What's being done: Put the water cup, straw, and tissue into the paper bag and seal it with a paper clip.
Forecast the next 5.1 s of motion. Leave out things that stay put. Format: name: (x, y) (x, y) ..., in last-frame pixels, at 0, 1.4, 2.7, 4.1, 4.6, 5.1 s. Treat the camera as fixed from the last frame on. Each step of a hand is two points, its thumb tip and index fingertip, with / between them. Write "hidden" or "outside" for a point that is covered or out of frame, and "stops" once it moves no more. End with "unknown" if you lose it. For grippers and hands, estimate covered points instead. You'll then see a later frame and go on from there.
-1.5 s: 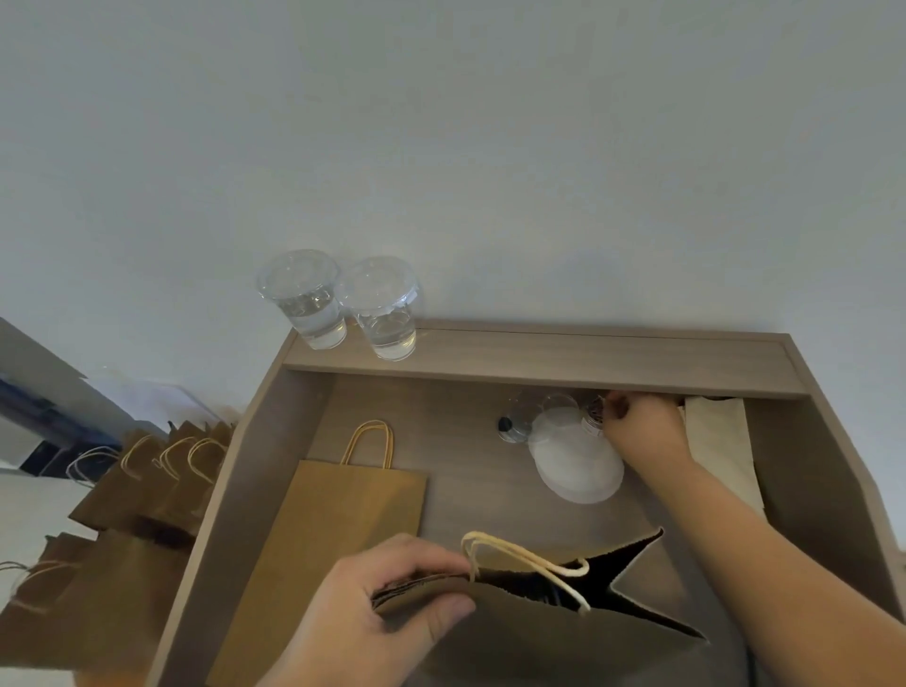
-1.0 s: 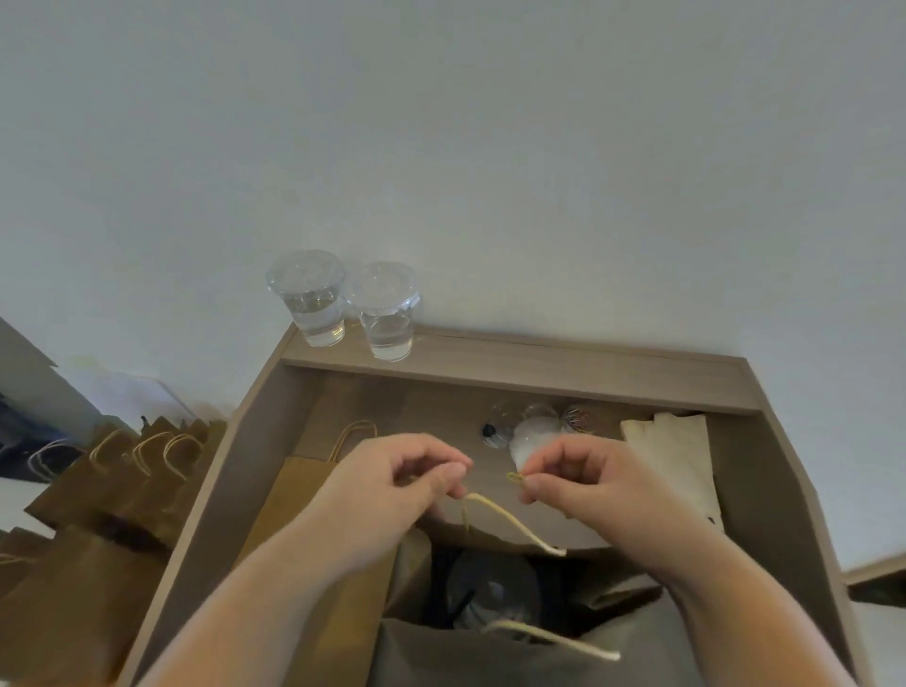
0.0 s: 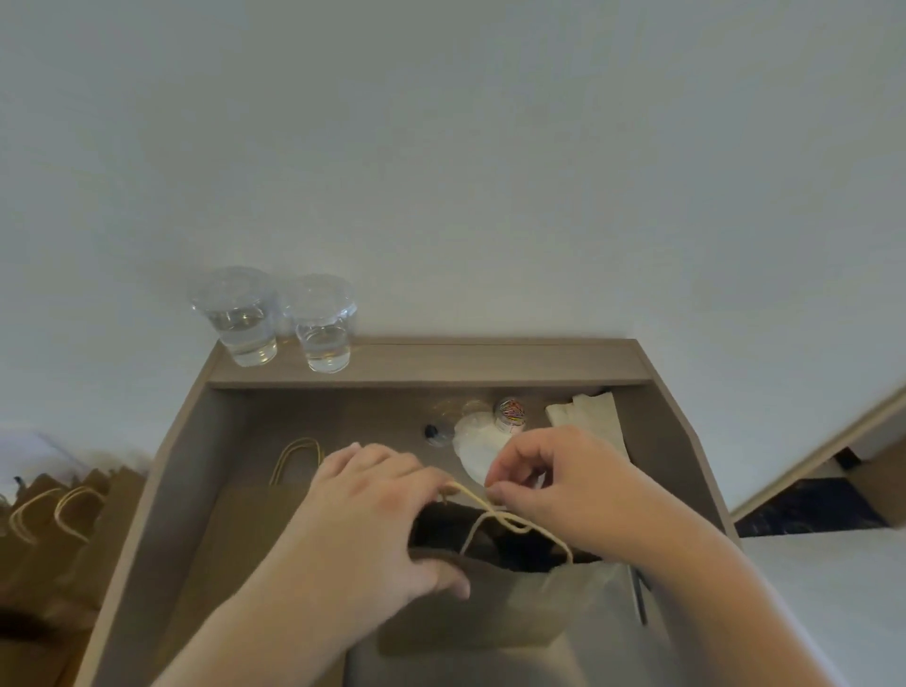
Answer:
brown paper bag with handles: (488, 584) (472, 592) (480, 582) (466, 602) (466, 598) (467, 590)
left hand: (478, 599)/(460, 489) (487, 530)/(476, 525) (499, 537)/(461, 523) (490, 518)/(471, 519) (493, 525)/(474, 515) (475, 519)/(459, 511)
right hand: (484, 486)/(489, 488) (482, 516)/(481, 521) (525, 478)/(527, 486) (481, 512)/(488, 504) (479, 502)/(477, 502) (477, 495)/(483, 505)

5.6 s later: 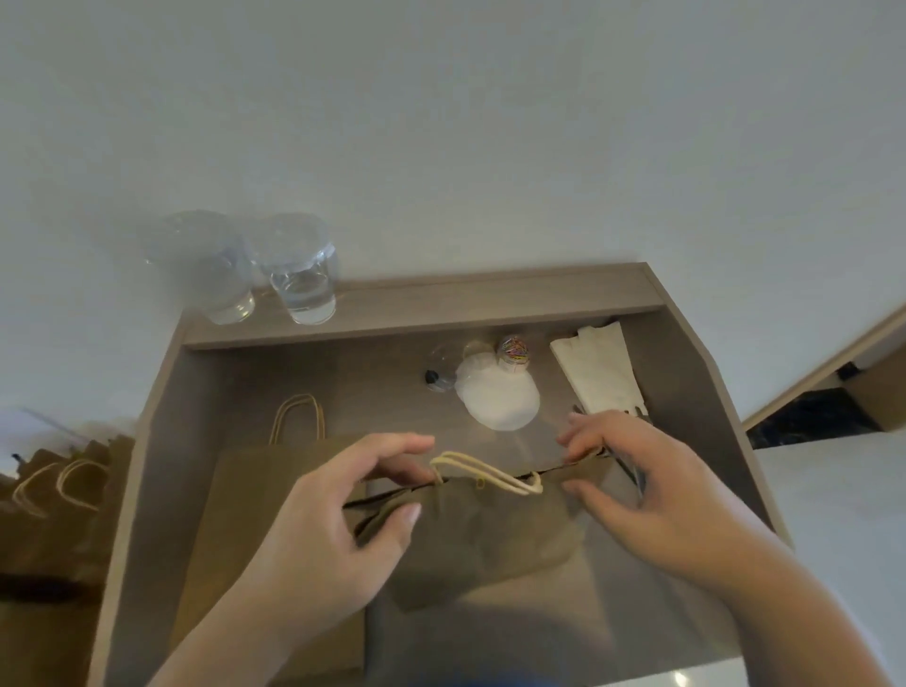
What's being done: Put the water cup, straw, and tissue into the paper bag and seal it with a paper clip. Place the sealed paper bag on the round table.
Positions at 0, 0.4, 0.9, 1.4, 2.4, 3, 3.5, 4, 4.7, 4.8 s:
brown paper bag with handles: (484, 531) (512, 515) outside hidden outside outside outside (33, 674) stops
yellow paper clip: (480, 482) (504, 458) outside hidden outside hidden hidden hidden hidden hidden
left hand: (408, 508)/(424, 448) (431, 480)/(432, 468) outside unknown
right hand: (568, 492)/(558, 458) (590, 468)/(592, 465) (586, 648)/(492, 652) unknown

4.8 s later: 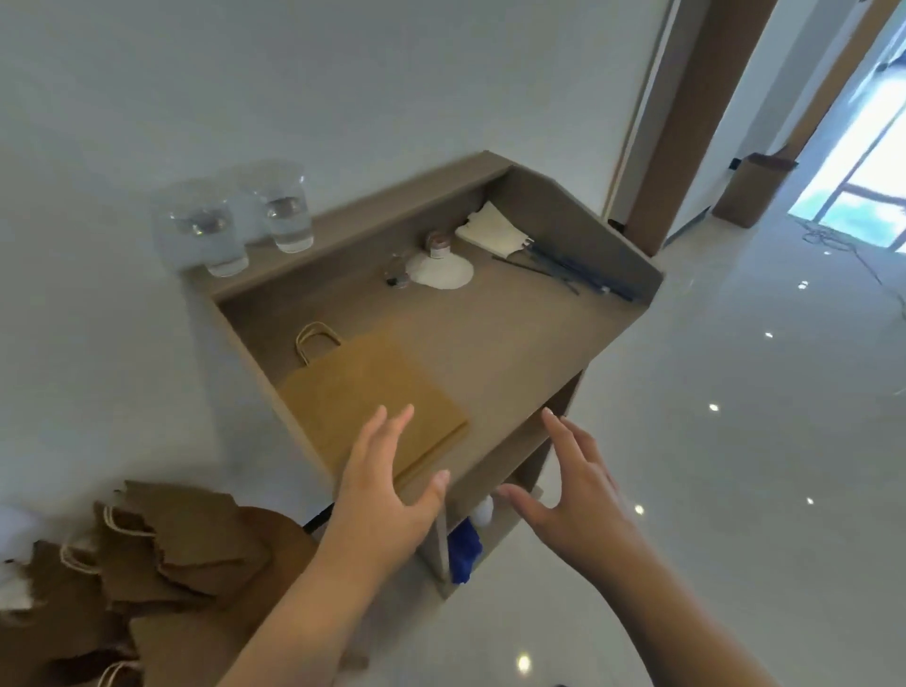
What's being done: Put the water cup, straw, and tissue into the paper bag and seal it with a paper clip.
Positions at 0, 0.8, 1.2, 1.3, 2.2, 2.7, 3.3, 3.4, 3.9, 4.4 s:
brown paper bag with handles: (371, 402) (371, 402) (371, 402) (371, 402) (371, 402) (370, 401) (390, 352) (405, 319) (456, 254) (503, 212)
left hand: (451, 467)/(416, 397) (460, 443)/(403, 383) (441, 430)/(387, 386) (441, 431)/(387, 387) (430, 414)/(396, 386) (427, 416)/(395, 387) (381, 393)/(380, 368) (376, 389)/(377, 363) (331, 261)/(363, 269) (475, 198)/(488, 216)
right hand: (500, 483)/(551, 400) (476, 369)/(489, 372) (489, 376)/(495, 373) (489, 376)/(494, 375) (411, 369)/(410, 353) (408, 372)/(405, 357) (418, 323)/(418, 325) (437, 296)/(438, 296) (502, 213)/(497, 216) (499, 160)/(492, 154)

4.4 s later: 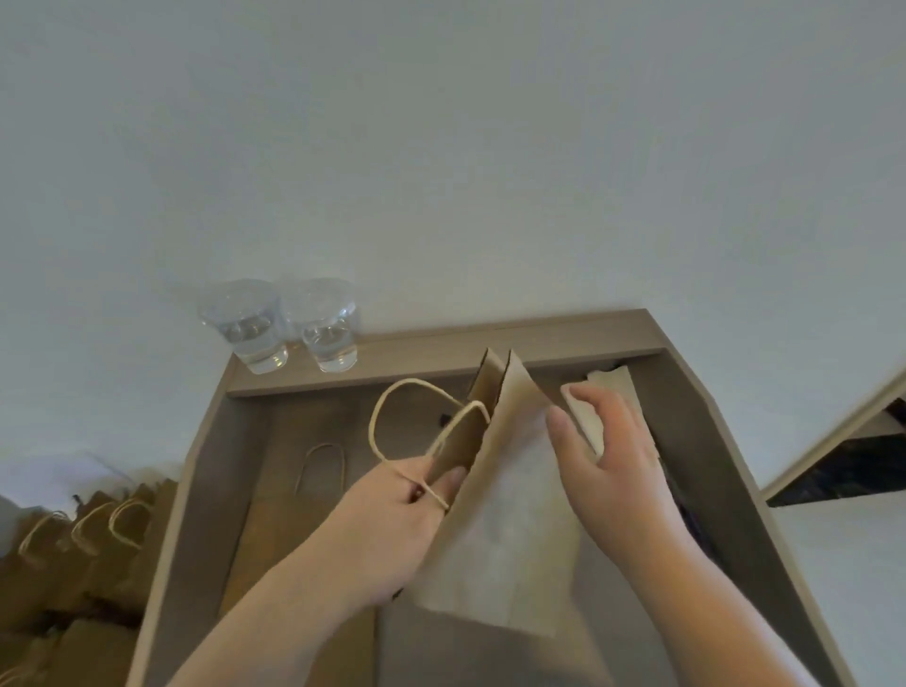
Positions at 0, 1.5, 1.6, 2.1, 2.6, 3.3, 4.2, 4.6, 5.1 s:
brown paper bag with handles: (503, 503) (529, 486) (532, 482) (526, 482) (553, 484) (516, 465) (411, 468) (383, 483) (389, 544)
clear lidded water cup: (326, 326) (326, 326) (326, 326) (326, 326) (326, 326) (326, 326) (326, 326) (325, 321) (338, 389)
left hand: (462, 468)/(475, 498) (411, 438)/(435, 413) (444, 442)/(452, 451) (476, 439)/(482, 419) (485, 446)/(470, 359) (477, 448)/(492, 385) (374, 483)/(360, 396) (357, 490)/(330, 408) (359, 482)/(338, 406)
right hand: (544, 415)/(559, 386) (625, 460)/(595, 420) (605, 471)/(573, 453) (562, 459)/(547, 400) (576, 427)/(566, 380) (561, 427)/(553, 434) (292, 299)/(321, 254) (293, 329)/(327, 276) (261, 445)/(309, 322)

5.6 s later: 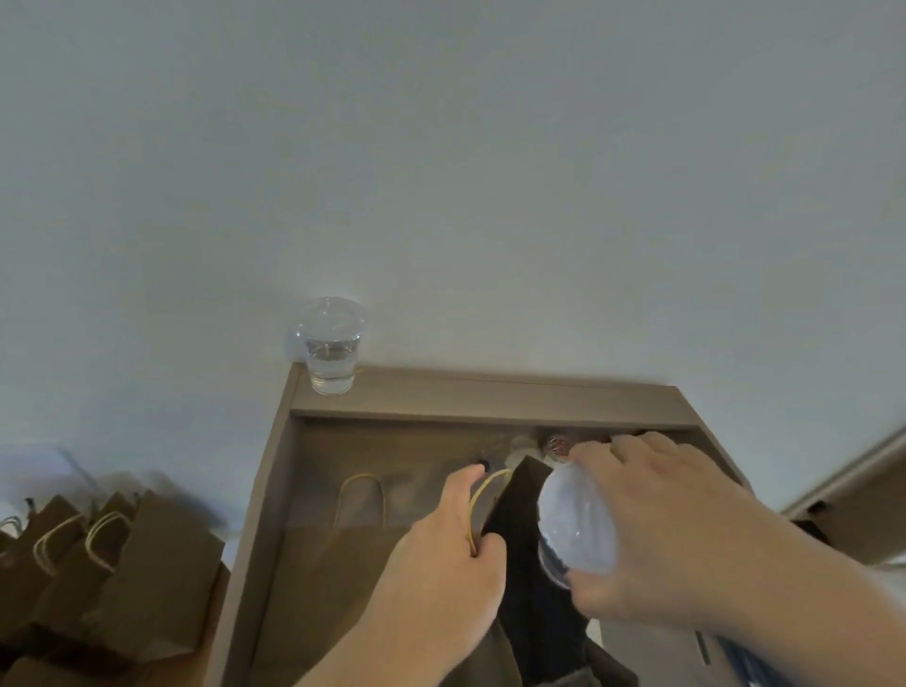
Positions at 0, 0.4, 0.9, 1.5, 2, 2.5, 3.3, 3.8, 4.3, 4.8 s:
brown paper bag with handles: (535, 609) (517, 629) (534, 639) (572, 645) (581, 632) (641, 595) (643, 556) (647, 569) stops
clear lidded water cup: (576, 524) (541, 561) (539, 560) (600, 570) (577, 578) (563, 583) (600, 569) stops
left hand: (496, 533)/(491, 457) (482, 537)/(473, 461) (505, 538)/(503, 464) (535, 539)/(547, 469) (526, 553)/(536, 468) (555, 539)/(576, 463) (578, 562)/(584, 474) (575, 575)/(597, 488) (576, 566)/(566, 480) (580, 557)/(574, 479)
right hand: (563, 595)/(553, 469) (559, 631)/(510, 507) (553, 622)/(502, 498) (617, 655)/(556, 495) (538, 623)/(510, 553) (585, 595)/(547, 538) (618, 481)/(628, 463) (645, 476)/(637, 486) (658, 472)/(646, 486) (635, 490)/(639, 492)

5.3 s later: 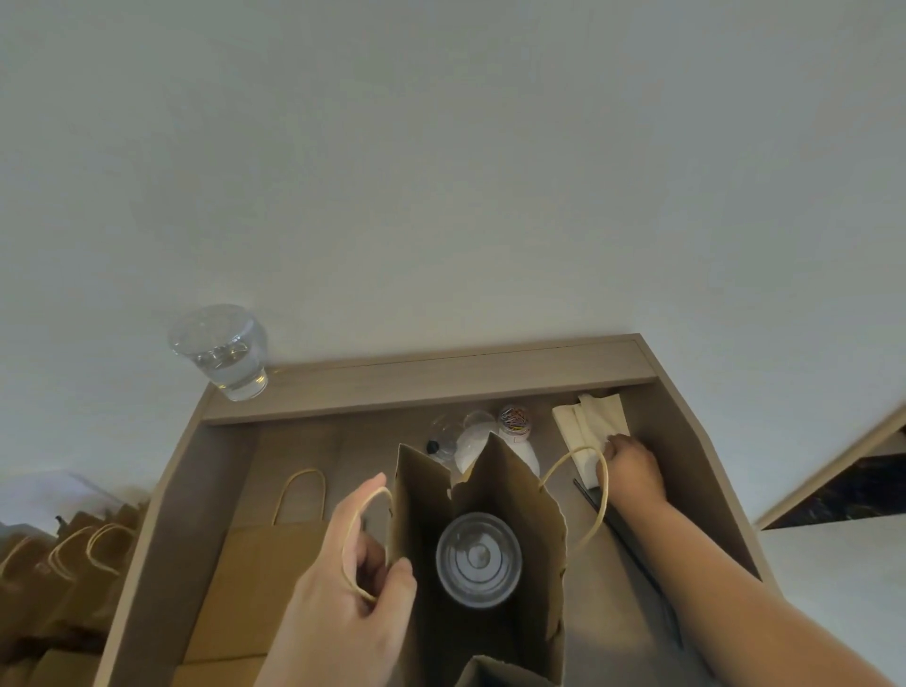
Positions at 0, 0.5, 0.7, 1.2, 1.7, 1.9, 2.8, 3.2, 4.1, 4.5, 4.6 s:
brown paper bag with handles: (478, 569) (478, 575) (485, 574) (485, 601) (481, 589) (481, 588) (486, 587) (479, 583) (490, 571) (485, 566) (499, 578)
white tissue: (595, 429) (656, 411) (681, 287) (501, 607) (472, 599) (472, 599) (472, 599) (472, 599) (472, 599) (489, 580) (490, 573)
black wrapped straw: hidden (646, 671) (646, 671) (646, 671) (646, 671) (639, 649) (614, 496) (435, 531) hidden hidden hidden
left hand: (412, 562)/(394, 477) (412, 555)/(386, 476) (417, 549)/(396, 470) (414, 549)/(396, 476) (418, 552)/(401, 470) (423, 550)/(408, 471) (424, 547)/(402, 467) (408, 547)/(394, 466) (406, 619)/(392, 522) (436, 646)/(425, 589) (439, 628)/(432, 579)
right hand: (615, 446)/(611, 443) (692, 382)/(665, 388) (746, 323)/(678, 324) (433, 519)/(442, 511) (615, 640)/(643, 636) (619, 643)/(629, 615) (587, 495)/(592, 496) (593, 558)/(612, 564) outside/(575, 664) (538, 683)/(546, 643) (564, 654)/(553, 616)

